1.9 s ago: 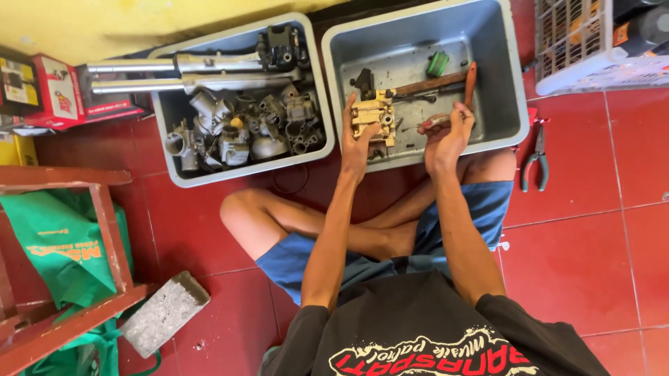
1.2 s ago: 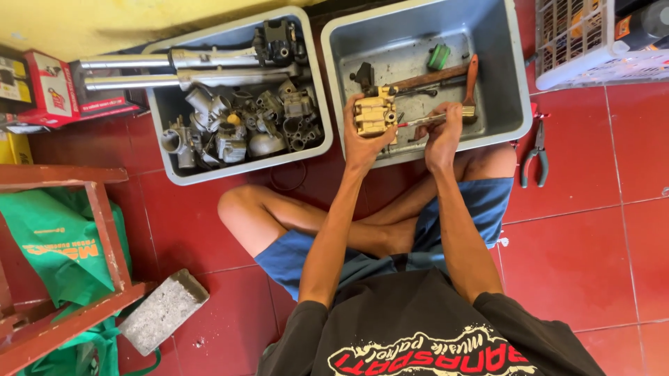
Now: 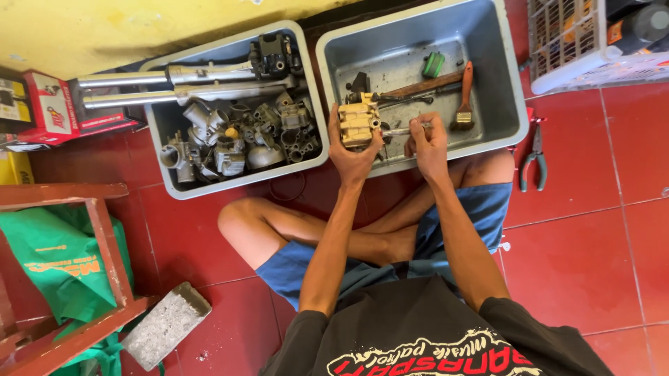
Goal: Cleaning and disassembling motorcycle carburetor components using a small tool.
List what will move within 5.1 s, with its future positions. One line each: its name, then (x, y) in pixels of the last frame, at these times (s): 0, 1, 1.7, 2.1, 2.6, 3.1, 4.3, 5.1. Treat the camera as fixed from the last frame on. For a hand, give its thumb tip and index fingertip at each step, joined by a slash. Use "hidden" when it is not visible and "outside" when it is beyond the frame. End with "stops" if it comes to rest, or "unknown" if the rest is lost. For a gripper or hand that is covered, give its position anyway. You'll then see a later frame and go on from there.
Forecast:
left hand: (378, 130)/(335, 104) (369, 131)/(325, 107) (365, 131)/(326, 111) (368, 129)/(328, 107) (367, 130)/(328, 109) (363, 129)/(324, 111) stops
right hand: (415, 121)/(414, 123) (415, 121)/(408, 139) (416, 122)/(403, 138) (406, 126)/(404, 133) (394, 140)/(399, 134) (406, 127)/(402, 135) (399, 129)/(401, 123) (406, 126)/(405, 143)

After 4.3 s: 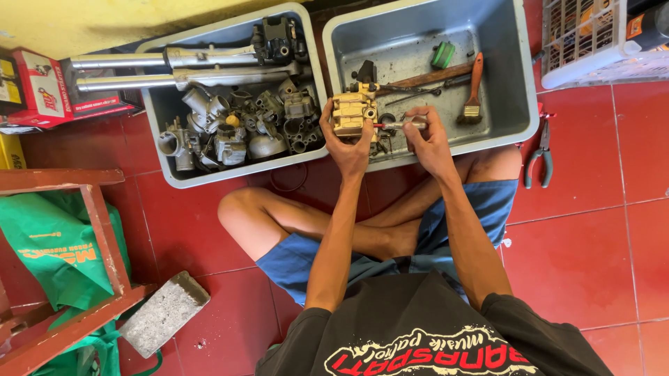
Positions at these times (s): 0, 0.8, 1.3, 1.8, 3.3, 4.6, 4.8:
gold brake caliper: (353, 113) (354, 114) (354, 112) (352, 112) (349, 113) (392, 143) (383, 146)
small red-tipped screwdriver: (401, 124) (399, 126) (399, 122) (399, 122) (394, 120) (429, 110) (422, 124)
left hand: (369, 120)/(328, 100) (368, 119)/(328, 100) (370, 118)/(329, 98) (368, 118)/(328, 99) (370, 120)/(322, 101) (358, 126)/(389, 146) (355, 126)/(391, 146)
right hand: (406, 123)/(408, 116) (413, 119)/(411, 137) (416, 115)/(409, 105) (418, 115)/(410, 107) (399, 111)/(412, 135) (446, 113)/(420, 116) (452, 128)/(413, 117)

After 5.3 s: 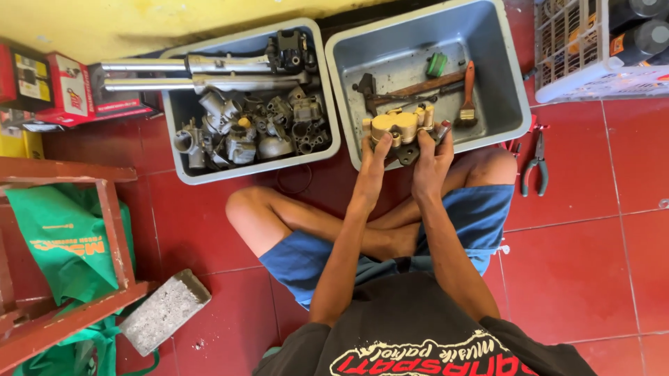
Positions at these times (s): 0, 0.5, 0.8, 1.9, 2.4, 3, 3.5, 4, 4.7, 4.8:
gold brake caliper: (399, 129) (358, 123) (378, 130) (372, 133) stops
small red-tipped screwdriver: (442, 131) (404, 126) (446, 115) (413, 121) (409, 121) stops
left hand: (392, 131)/(369, 128) (382, 127)/(338, 97) (401, 141)/(361, 98) (377, 127)/(364, 112) (373, 126)/(360, 111) (380, 129)/(367, 113) (376, 128)/(363, 114) stops
right hand: (422, 130)/(426, 125) (397, 135)/(398, 124) (460, 101)/(440, 112) (436, 102)/(422, 112) (427, 102)/(424, 125) (425, 105)/(426, 111) (427, 105)/(426, 115) (431, 105)/(418, 127) (414, 123)/(414, 112) (409, 126)/(410, 118)

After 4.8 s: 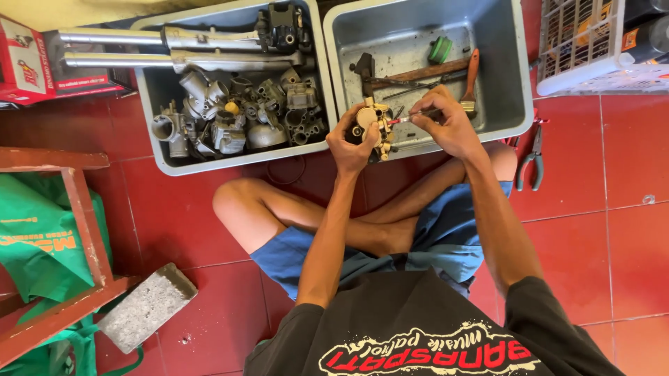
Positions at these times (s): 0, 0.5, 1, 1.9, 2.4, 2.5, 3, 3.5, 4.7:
small red-tipped screwdriver: (412, 117) (401, 121) (395, 120) (400, 123) (399, 124) (400, 125) (396, 123) (394, 125) (398, 131)
right hand: (412, 119)/(414, 111) (402, 118)/(407, 115) (399, 119)/(395, 110) (398, 125)/(403, 120) (398, 122)/(402, 119) (396, 126)/(406, 119) (397, 123)/(405, 121) (405, 124)/(393, 125) (399, 133)/(389, 130)

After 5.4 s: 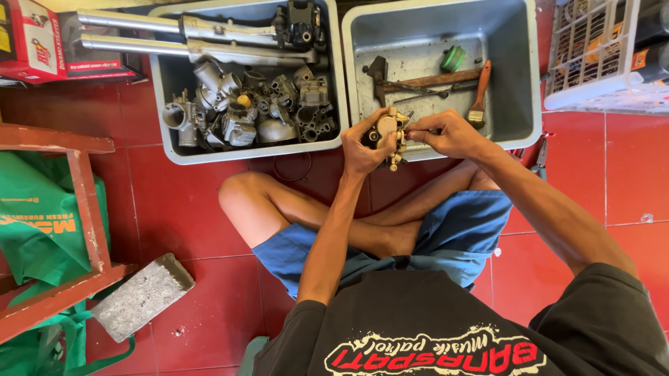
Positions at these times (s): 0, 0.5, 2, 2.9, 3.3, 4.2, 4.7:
gold brake caliper: (389, 134) (381, 130) (260, 74) (320, 137) (362, 121) (388, 117) (385, 115)
small red-tipped screwdriver: (412, 132) (422, 152) outside (464, 107) (479, 112) stops
dark metal pin: hidden hidden hidden (404, 120) (406, 116) (411, 105) (430, 131)
left hand: (394, 132)/(387, 109) (387, 123)/(377, 105) (250, 67)/(238, 65) (295, 147)/(310, 125) (339, 124)/(350, 116) (395, 112)/(373, 93) (387, 110)/(368, 93)
right hand: (412, 135)/(404, 132) (426, 125)/(420, 122) (287, 64)/(296, 71) (427, 136)/(425, 133) (401, 124)/(405, 120) (413, 112)/(417, 114) (450, 132)/(442, 127)

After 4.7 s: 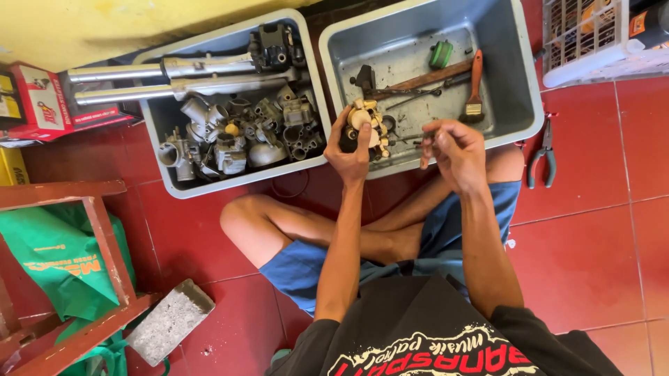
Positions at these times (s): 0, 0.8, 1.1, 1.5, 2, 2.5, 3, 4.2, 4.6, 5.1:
gold brake caliper: (368, 127) (367, 130) (365, 129) (364, 129) (367, 127) (368, 122) (372, 121) (368, 108) stops
small red-tipped screwdriver: (437, 138) (437, 138) (437, 138) (437, 138) (437, 138) (437, 138) (437, 138) (437, 138) (437, 138) (420, 137)
dark metal pin: (417, 137) (400, 120) (387, 116) (374, 116) (380, 115) (405, 105) (432, 95) (432, 108) (411, 101) (411, 101)
left hand: (369, 122)/(348, 107) (369, 124)/(350, 109) (369, 125)/(350, 109) (367, 124)/(349, 109) (373, 126)/(353, 109) (382, 131)/(361, 113) (385, 128)/(364, 110) (371, 115)/(354, 97) (372, 114)/(355, 97) (373, 110)/(342, 92)
right hand: (437, 135)/(429, 131) (409, 124)/(408, 115) (396, 120)/(395, 112) (372, 129)/(373, 110) (383, 119)/(385, 111) (389, 119)/(397, 137) (444, 110)/(451, 109) (447, 131)/(448, 134) (443, 138)/(443, 131) (431, 152)/(434, 152)

